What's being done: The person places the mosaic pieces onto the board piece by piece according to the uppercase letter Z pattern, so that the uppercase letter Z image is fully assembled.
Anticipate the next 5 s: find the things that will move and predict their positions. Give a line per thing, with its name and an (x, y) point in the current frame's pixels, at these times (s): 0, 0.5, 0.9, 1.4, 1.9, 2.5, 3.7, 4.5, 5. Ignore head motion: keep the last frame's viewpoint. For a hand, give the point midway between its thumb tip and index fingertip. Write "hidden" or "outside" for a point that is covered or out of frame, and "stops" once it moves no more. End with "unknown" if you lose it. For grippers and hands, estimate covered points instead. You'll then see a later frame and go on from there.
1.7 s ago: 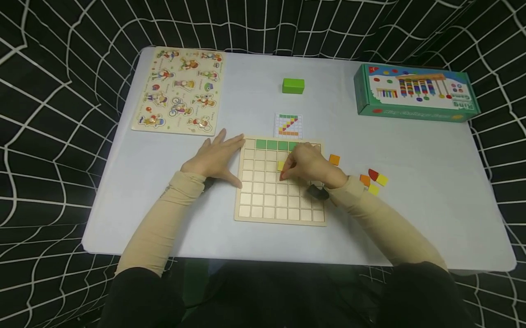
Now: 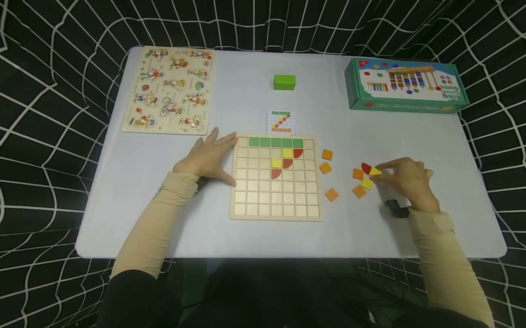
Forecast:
yellow square tile: (375, 172) (376, 172) (356, 161) (293, 163) (265, 173) stops
red quarter-circle tile: (366, 168) (366, 168) (366, 168) (366, 168) (366, 168) (366, 168) (367, 168) (370, 166) (377, 158)
right hand: (382, 174) (388, 173) (366, 160) (303, 162) (272, 172) (282, 167) (374, 171) (377, 170) (388, 160)

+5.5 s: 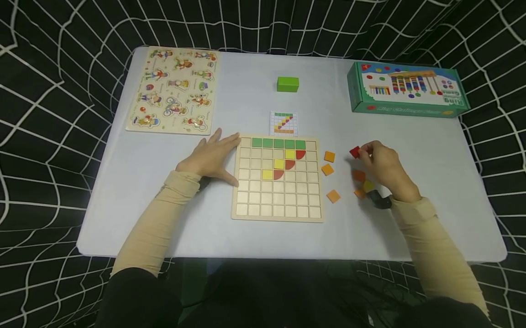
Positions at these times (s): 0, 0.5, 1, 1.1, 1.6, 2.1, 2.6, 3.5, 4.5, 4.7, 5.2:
red quarter-circle tile: (355, 152) (298, 159) (266, 180) (265, 183) (255, 186) (255, 187) (265, 185) stops
yellow square tile: (368, 185) (368, 185) (368, 185) (368, 185) (368, 185) (368, 185) (368, 185) (368, 185) (368, 185) (369, 183) (338, 170)
right hand: (367, 151) (310, 160) (276, 182) (274, 184) (282, 186) (258, 186) (274, 188) (271, 185) (372, 182) (376, 186) (349, 172)

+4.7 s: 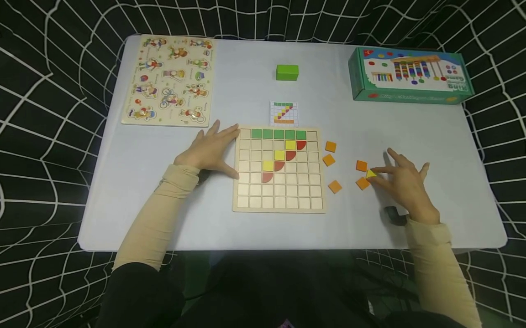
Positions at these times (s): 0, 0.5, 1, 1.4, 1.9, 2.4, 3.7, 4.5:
yellow square tile: (371, 174) (340, 162) (263, 176) (255, 179) stops
orange square tile: (330, 147) (330, 147) (330, 147) (330, 147) (330, 147) (330, 147) (292, 155) (255, 189)
right hand: (378, 177) (351, 163) (271, 175) (261, 174) (283, 160) (335, 142) (303, 157) (264, 190)

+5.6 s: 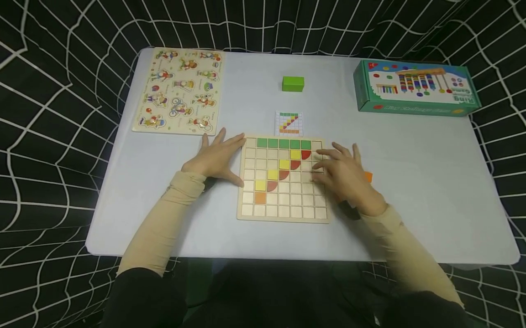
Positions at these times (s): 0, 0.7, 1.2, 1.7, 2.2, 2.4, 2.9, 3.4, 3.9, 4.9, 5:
orange square tile: hidden (334, 170) (304, 178) (273, 197) stops
orange square tile: (367, 177) (367, 177) (367, 177) (367, 177) (367, 177) (367, 177) (368, 176) (368, 176) (363, 170) (284, 199) (285, 199)
right hand: (319, 175) (344, 172) (314, 179) (283, 198) (281, 198) (282, 199) (328, 177) (373, 177) (369, 174) (289, 201) (289, 201)

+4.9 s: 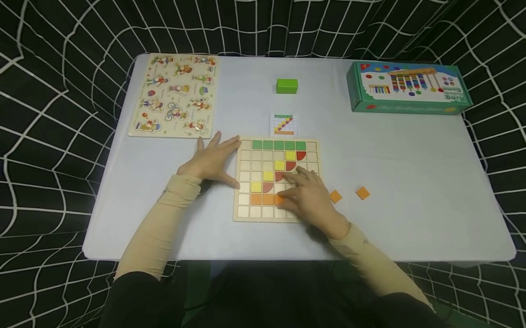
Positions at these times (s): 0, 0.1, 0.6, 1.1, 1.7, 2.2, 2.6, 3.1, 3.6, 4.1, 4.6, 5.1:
orange square tile: (335, 196) (335, 196) (335, 196) (335, 196) (324, 186) (294, 195) (292, 200) stops
orange square tile: (362, 193) (362, 193) (362, 193) (362, 193) (362, 193) (362, 193) (362, 193) (362, 193) (363, 192) (365, 195) (315, 193) (305, 200)
right hand: (284, 201) (285, 201) (333, 187) (343, 195) (334, 187) (303, 197) (300, 201) (327, 188) (364, 195) (370, 196) (322, 195) (312, 201)

